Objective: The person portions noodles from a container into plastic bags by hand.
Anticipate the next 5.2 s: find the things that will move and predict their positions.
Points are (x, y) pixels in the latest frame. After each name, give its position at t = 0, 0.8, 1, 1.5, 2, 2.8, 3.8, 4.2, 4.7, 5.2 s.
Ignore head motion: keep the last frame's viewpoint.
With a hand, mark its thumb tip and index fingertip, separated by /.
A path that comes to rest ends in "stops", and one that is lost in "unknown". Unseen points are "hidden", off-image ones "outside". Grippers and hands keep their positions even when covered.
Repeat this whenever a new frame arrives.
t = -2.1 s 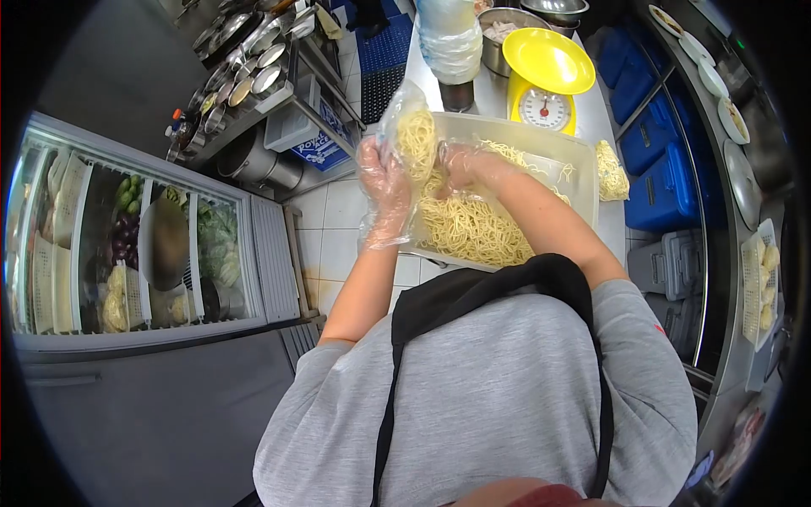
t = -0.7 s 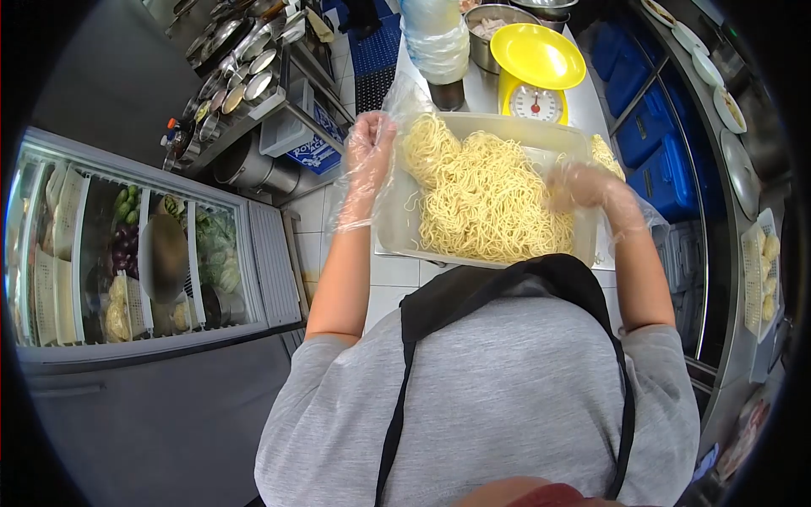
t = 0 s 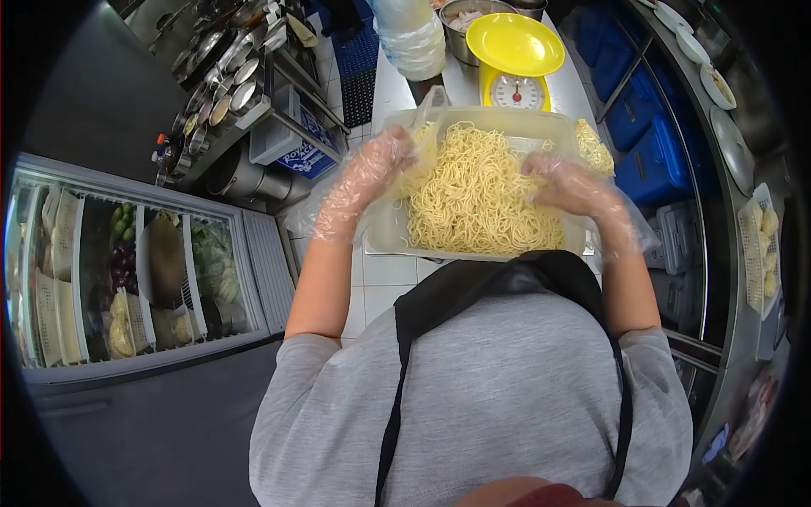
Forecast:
clear plastic noodle bag: (422, 146) (449, 129) (479, 167) (467, 176) (469, 178) (486, 159) (492, 186) (490, 150) (542, 34) (536, 35)
loose yellow noodles: (482, 194) (574, 75) (573, 52) (443, 112) (491, 219) (534, 74) (508, 215) (480, 202) stops
left hand: (399, 128)/(405, 130) (425, 129)/(409, 68) (457, 166)/(458, 110) (461, 174)/(458, 116) (451, 175)/(447, 114) (464, 182)/(459, 112) (478, 202)/(501, 161) (477, 117)/(481, 73) outside outside
right hand: (538, 192)/(534, 173) (560, 4)/(574, 4) outside (448, 79)/(423, 62) (481, 155)/(472, 136) outside (517, 41)/(511, 25) (538, 184)/(538, 159) (525, 215)/(520, 167) (516, 216)/(516, 164)

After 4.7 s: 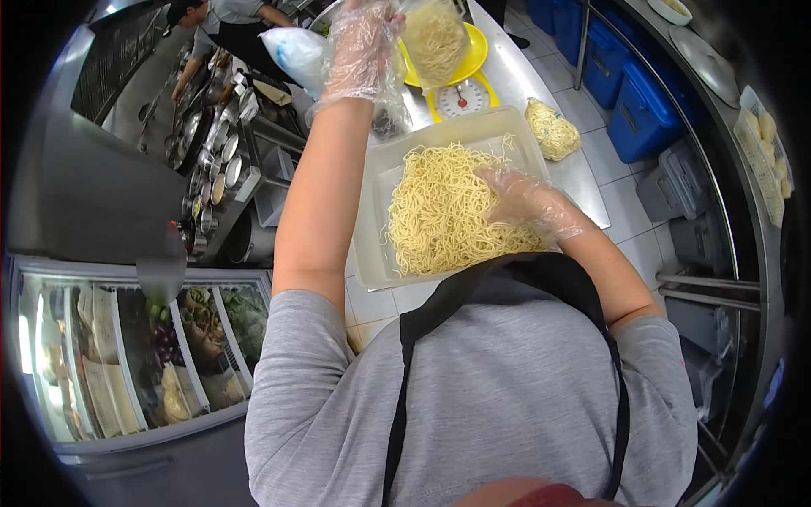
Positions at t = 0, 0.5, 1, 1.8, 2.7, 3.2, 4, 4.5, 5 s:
clear plastic noodle bag: (435, 41) (432, 43) (415, 42) (325, 147) (337, 184) (314, 209) (312, 188) (309, 195) (338, 194)
loose yellow noodles: (454, 209) (454, 209) (454, 209) (454, 209) (454, 209) (454, 209) (424, 225) (427, 224) (394, 225)
left hand: (385, 1)/outside (382, 11)/outside (367, 4)/outside (302, 86)/(305, 63) (315, 165)/(307, 133) (332, 190)/(321, 154) (309, 162)/(292, 135) (317, 177)/(300, 152) (326, 180)/(312, 163)
right hand: (496, 218)/(479, 172) (488, 221)/(477, 170) (490, 218)/(479, 172) (416, 202)/(415, 166) (386, 150)/(389, 137) (309, 149)/(313, 148) (414, 244)/(416, 219) (401, 197)/(387, 188) (417, 169)/(438, 150)

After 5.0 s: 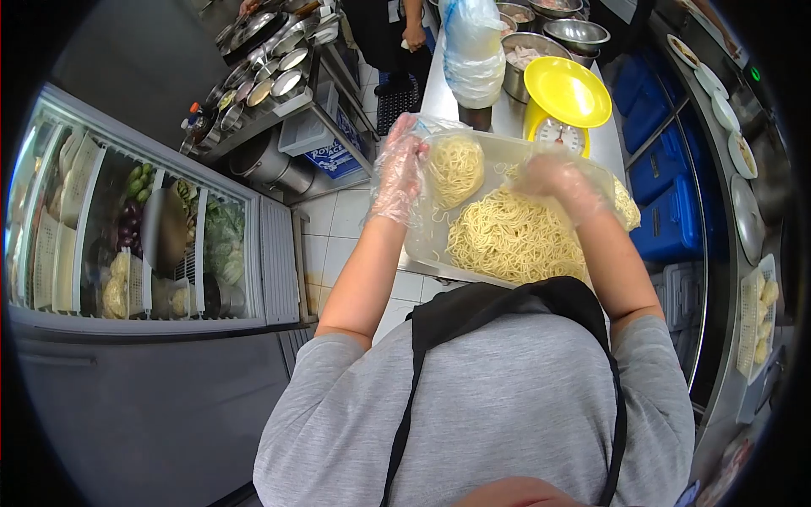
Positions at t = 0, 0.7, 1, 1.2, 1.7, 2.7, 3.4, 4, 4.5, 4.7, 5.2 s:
clear plastic noodle bag: hidden hidden (605, 26) (516, 44) (567, 157) (466, 146) (457, 154) (499, 166) (543, 176) (531, 182) (508, 179)
loose yellow noodles: (513, 234) (513, 234) (513, 234) (513, 234) (513, 234) (533, 233) (534, 181) (536, 233) (563, 255) (567, 246) (556, 205)
left hand: (419, 140)/(406, 116) (362, 154)/(332, 134) (386, 128)/(341, 94) (477, 117)/(380, 36) (526, 178)/(552, 154) (424, 156)/(437, 133) (415, 169)/(424, 146) (472, 174)/(475, 148) (539, 223)/(576, 207) (541, 237)/(568, 206) (545, 211)/(548, 170)
right hand: (509, 180)/(529, 173) outside unknown

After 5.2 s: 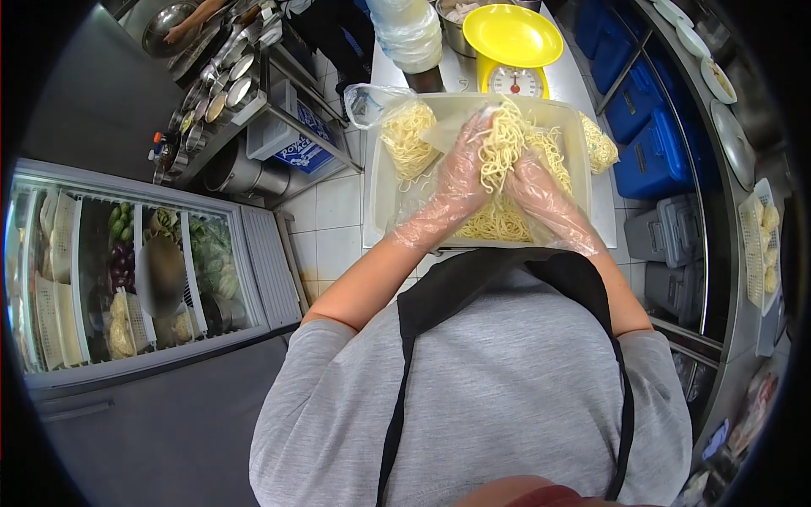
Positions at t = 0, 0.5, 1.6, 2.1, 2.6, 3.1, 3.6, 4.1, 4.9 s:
clear plastic noodle bag: (456, 133) (469, 150) (479, 191) (498, 180) (490, 194) (512, 158) (513, 152) (500, 156) (482, 152)
loose yellow noodles: (503, 146) (474, 138) (509, 207) (527, 206) (518, 208) (519, 212) (530, 206) (524, 205) (513, 199)
left hand: (504, 158)/(496, 114) (462, 148)/(440, 91) (451, 184)/(473, 159) (470, 177)/(488, 130) (459, 186)/(484, 146) (466, 159)/(485, 131) (489, 157)/(495, 106) (478, 154)/(483, 106) (448, 163)/(460, 131)
right hand: (499, 163)/(497, 126) (490, 179)/(486, 131) (488, 147)/(500, 117) (521, 121)/(522, 111) (494, 154)/(504, 135) (532, 136)/(532, 101) (550, 141)/(542, 114) (557, 10)/(553, 11) (522, 150)/(521, 123)

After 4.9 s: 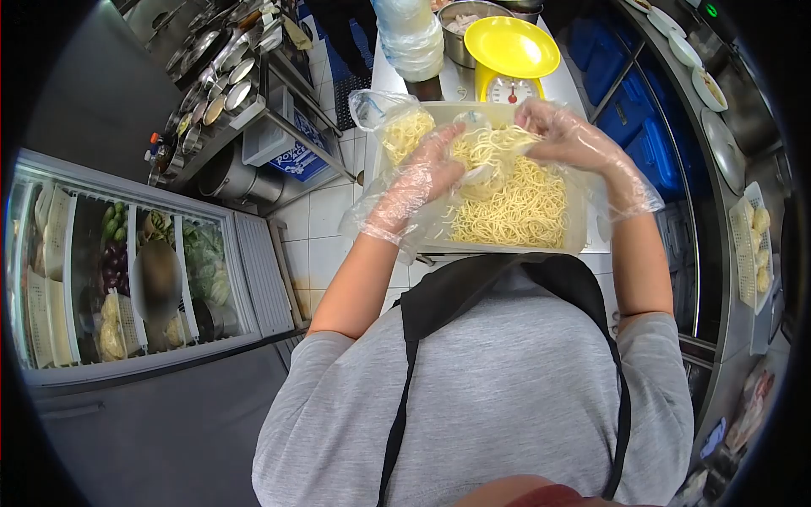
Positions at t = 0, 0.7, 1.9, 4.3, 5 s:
clear plastic noodle bag: (482, 158) (486, 152) (519, 36) (509, 27) (517, 25)
left hand: (449, 168)/(461, 137) (470, 168)/(467, 114) outside (495, 4)/outside outside
right hand: (522, 156)/(521, 130) (488, 156)/(489, 88) (513, 210)/(508, 168) outside outside

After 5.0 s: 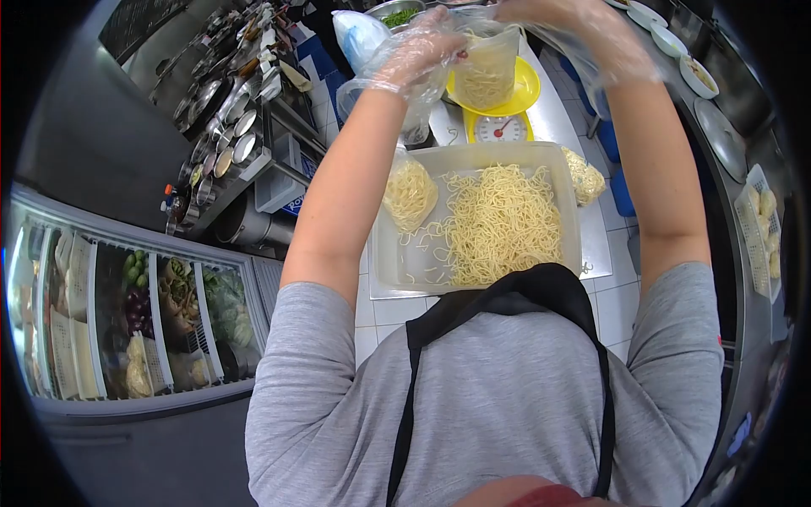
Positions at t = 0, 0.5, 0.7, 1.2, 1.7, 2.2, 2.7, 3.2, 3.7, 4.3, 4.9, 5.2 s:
clear plastic noodle bag: (485, 66) (483, 63) (489, 65) (484, 68) (486, 68) (482, 158) (448, 218) (347, 222) (361, 210) (401, 232) (398, 247) (402, 250)
loose yellow noodles: (502, 224) (502, 224) (502, 224) (502, 224) (502, 224) (502, 224) (502, 224) (484, 242) (483, 218) (475, 216) (464, 259) (464, 259)
left hand: (461, 40)/(439, 10) (443, 31)/(435, 8) (451, 33)/(432, 8) (455, 35)/(440, 13) (471, 34)/(457, 8) (471, 121)/(470, 78) (430, 223)/(434, 176) (313, 187)/(305, 149) (323, 174)/(317, 136) (362, 223)/(352, 187) (355, 251)/(359, 228) (373, 255)/(378, 241)
right hand: (505, 15)/outside (509, 242)/(499, 206) (511, 240)/(501, 207) (511, 240)/(500, 206) (510, 237)/(499, 207) (516, 158)/(528, 137) (471, 218)/(463, 187) (439, 211)/(440, 190) (407, 260)/(398, 249) (424, 275)/(422, 276) (490, 220)/(490, 203) (430, 239)/(413, 217)

